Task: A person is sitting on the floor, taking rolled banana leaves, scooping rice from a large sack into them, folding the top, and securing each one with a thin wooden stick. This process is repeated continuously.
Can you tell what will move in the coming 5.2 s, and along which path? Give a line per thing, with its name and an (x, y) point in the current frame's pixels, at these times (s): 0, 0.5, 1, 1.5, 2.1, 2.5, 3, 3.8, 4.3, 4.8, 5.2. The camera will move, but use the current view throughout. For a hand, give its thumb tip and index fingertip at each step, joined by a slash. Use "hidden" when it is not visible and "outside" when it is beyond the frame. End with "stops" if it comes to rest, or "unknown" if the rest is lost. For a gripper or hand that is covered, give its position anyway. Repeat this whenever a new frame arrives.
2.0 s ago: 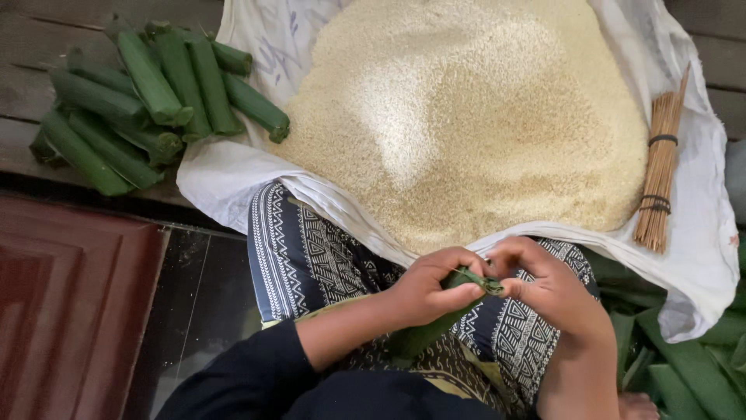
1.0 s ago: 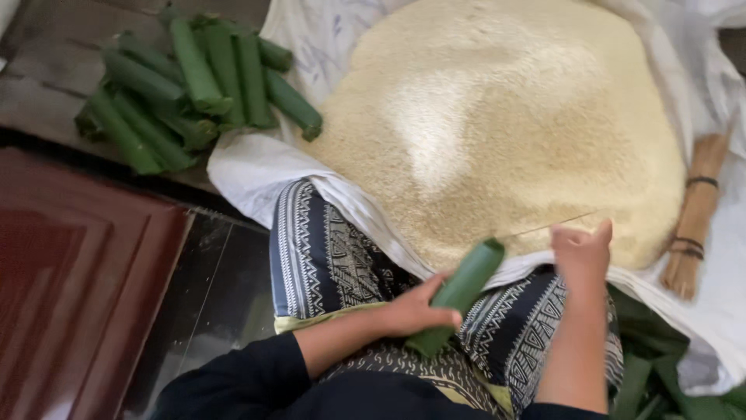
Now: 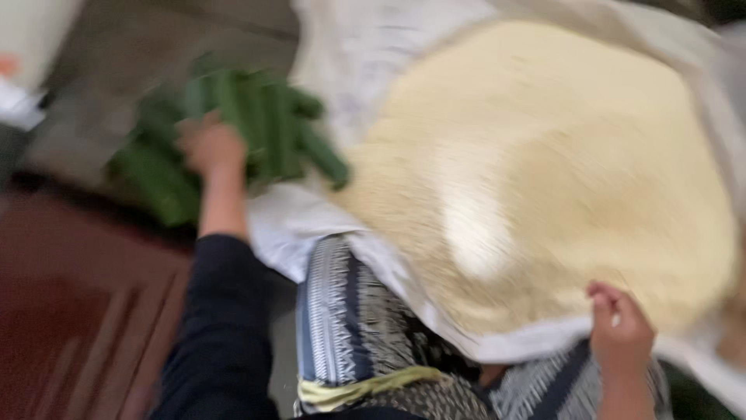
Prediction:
rolled banana leaf: (200, 105) hidden hidden hidden (209, 125) stops
rolled banana leaf: hidden hidden outside outside (476, 233) (490, 237) (495, 241) (496, 239) (546, 298) (503, 385) (503, 413)
left hand: (222, 143)/(209, 127) (525, 230)/(532, 212) outside outside (466, 268)/(463, 228) (481, 277)/(469, 233) (491, 271)/(477, 237) (493, 271)/(481, 236) (527, 355)/(529, 300) (537, 341)/(522, 337) (523, 361)/(541, 381)
right hand: (601, 305)/(593, 295) outside outside outside (599, 218)/(579, 211) (600, 199)/(579, 172) (677, 177)/(615, 162) (505, 254)/(518, 259) (636, 324)/(614, 305) (540, 332)/(542, 331) (568, 401)/(543, 374)

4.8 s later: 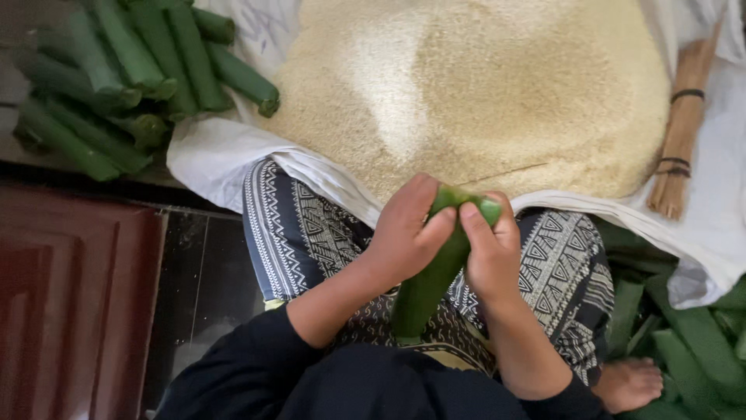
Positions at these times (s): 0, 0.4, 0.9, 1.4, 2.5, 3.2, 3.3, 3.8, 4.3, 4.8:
rolled banana leaf: (434, 266) (435, 290) (431, 275) (430, 275) (425, 272) (440, 290) (437, 294) (437, 290) (423, 276) (436, 276)
thin wooden stick: (501, 174) (501, 174) (501, 174) (501, 174) (477, 216) hidden hidden hidden (496, 227) (487, 235)
left hand: (457, 216)/(446, 218) (447, 238)/(465, 253) (445, 219)/(463, 222) (441, 225)/(449, 220) (446, 228)/(443, 217) (478, 273)/(477, 259) (478, 282)/(479, 268) (481, 261)/(482, 253) (455, 227)/(454, 230) (476, 239)/(477, 232)
right hand: (468, 211)/(470, 211) (496, 268)/(477, 252) (492, 225)/(470, 231) (467, 237)/(456, 221) (495, 232)/(492, 219) (501, 272)/(487, 255) (515, 283)/(489, 268) (511, 269)/(501, 247) (532, 239)/(526, 240) (494, 244)/(492, 238)

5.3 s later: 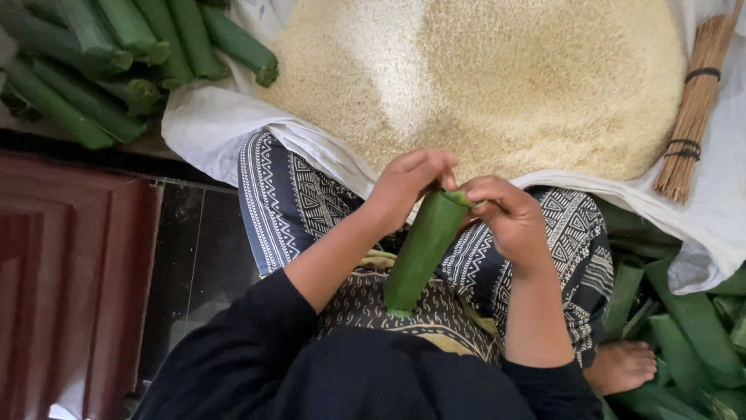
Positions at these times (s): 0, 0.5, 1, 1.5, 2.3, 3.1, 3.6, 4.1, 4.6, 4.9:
rolled banana leaf: (425, 251) (424, 247) (453, 161) (57, 13) (82, 27) stops
rolled banana leaf: hidden hidden hidden hidden hidden outside (615, 295) (398, 138) (431, 138) (433, 142)
left hand: (439, 168)/(455, 175) (450, 173)/(459, 164) (454, 209)/(448, 155) (140, 51)/(69, 35) (306, 76)/(278, 48) (667, 329)/(692, 327) (591, 284)/(647, 284) (410, 170)/(393, 134) (430, 174)/(416, 133) (431, 177)/(420, 135)
right hand: (467, 212)/(466, 206) (453, 215)/(457, 199) (498, 122)/(514, 103) (188, 118)/(180, 73) (584, 201)/(585, 189) outside (641, 335)/(656, 310) (579, 79)/(569, 79) (542, 67)/(527, 43) (572, 26)/(528, 20)

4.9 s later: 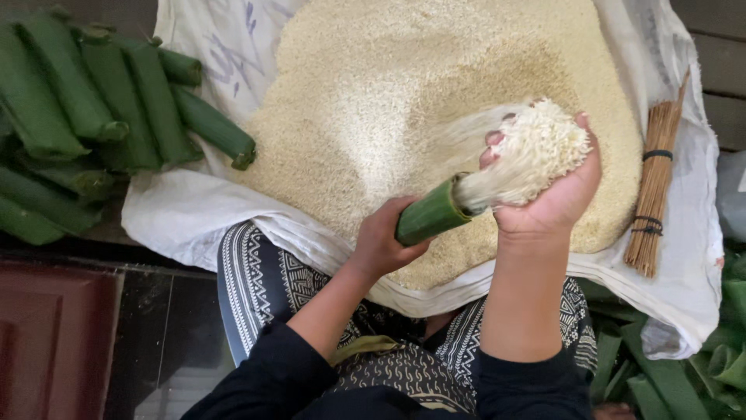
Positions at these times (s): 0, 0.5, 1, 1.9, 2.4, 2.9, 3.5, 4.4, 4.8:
rolled banana leaf: (434, 210) (439, 222) (429, 214) (427, 344) (424, 348) (424, 364) (423, 362) (421, 348) (410, 332)
left hand: (433, 246)/(421, 203) (428, 251)/(422, 215) (437, 234)/(398, 202) (444, 282)/(438, 282) (424, 290)/(436, 298) (429, 307)/(444, 312) (446, 329)/(448, 302) (431, 290)/(437, 284) (430, 285)/(429, 271)
right hand: (585, 125)/(540, 113) (555, 165)/(521, 166) (427, 253)/(448, 259) (454, 276)/(460, 277) (458, 292)/(452, 283) (484, 324)/(464, 322) (476, 302)/(460, 300) (457, 296)/(450, 275) (470, 268)/(465, 264)

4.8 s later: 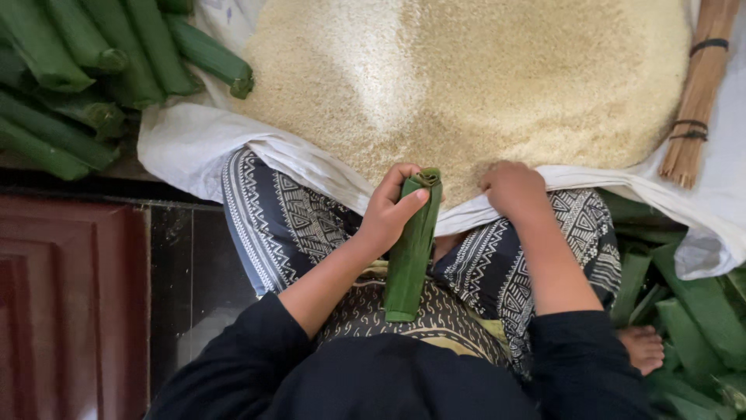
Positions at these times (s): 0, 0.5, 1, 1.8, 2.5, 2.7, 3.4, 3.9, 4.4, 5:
rolled banana leaf: (411, 247) (416, 260) (409, 274) (419, 279) (427, 279) (427, 280) (435, 278) (436, 263) (436, 268) (430, 256)
thin wooden stick: hidden (455, 196) (471, 215) (463, 229) hidden hidden hidden (498, 206) (452, 202) hidden
left hand: (431, 199)/(431, 186) (437, 211)/(435, 198) (428, 222)/(425, 210) (441, 229)/(438, 218) (467, 243)/(463, 228) (467, 246)/(465, 230) (475, 244)/(476, 237) (471, 216)/(473, 220) (470, 222)/(478, 222) (431, 175)/(443, 188)
right hand: (486, 197)/(481, 194) (456, 209)/(452, 201) (491, 231)/(494, 233) (480, 248)/(473, 239) (486, 245)/(481, 225) (488, 243)/(484, 228) (508, 244)/(493, 237) (515, 222)/(516, 231) (508, 233)/(496, 227) (472, 206)/(466, 202)

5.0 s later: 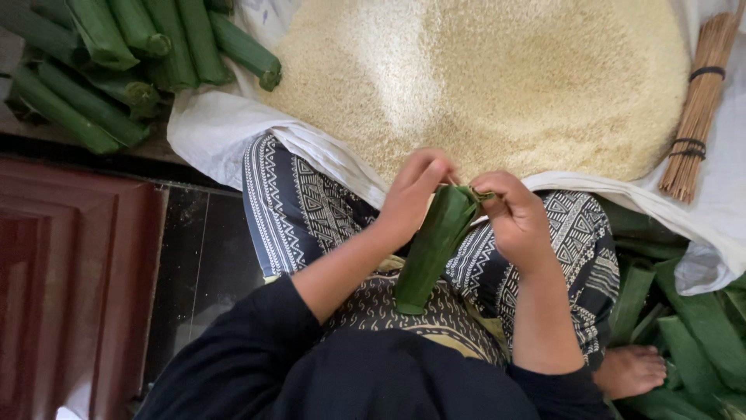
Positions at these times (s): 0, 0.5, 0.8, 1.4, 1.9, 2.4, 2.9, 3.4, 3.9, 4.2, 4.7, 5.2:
rolled banana leaf: (436, 247) (444, 247) (465, 208) (42, 21) (123, 64) stops
rolled banana leaf: hidden hidden hidden hidden hidden outside outside (629, 280) (420, 133) (442, 126) (446, 125) (444, 134)
left hand: (443, 169)/(453, 183) (445, 170)/(466, 157) (474, 243)/(459, 186) (117, 32)/(51, 7) (165, 44)/(104, 25) (571, 252)/(604, 231) (632, 341)/(658, 333) (549, 263)/(624, 255) (427, 166)/(408, 127) (439, 166)/(425, 124) (446, 164)/(429, 125) (443, 171)/(431, 131)
right hand: (479, 202)/(474, 198) (500, 200)/(490, 201) (518, 162)/(521, 156) (193, 137)/(184, 117) (453, 168)/(445, 160) (690, 315)/(713, 311) outside (660, 318)/(669, 292) (590, 63)/(591, 68) (543, 71)/(517, 64) outside outside/(508, 23)

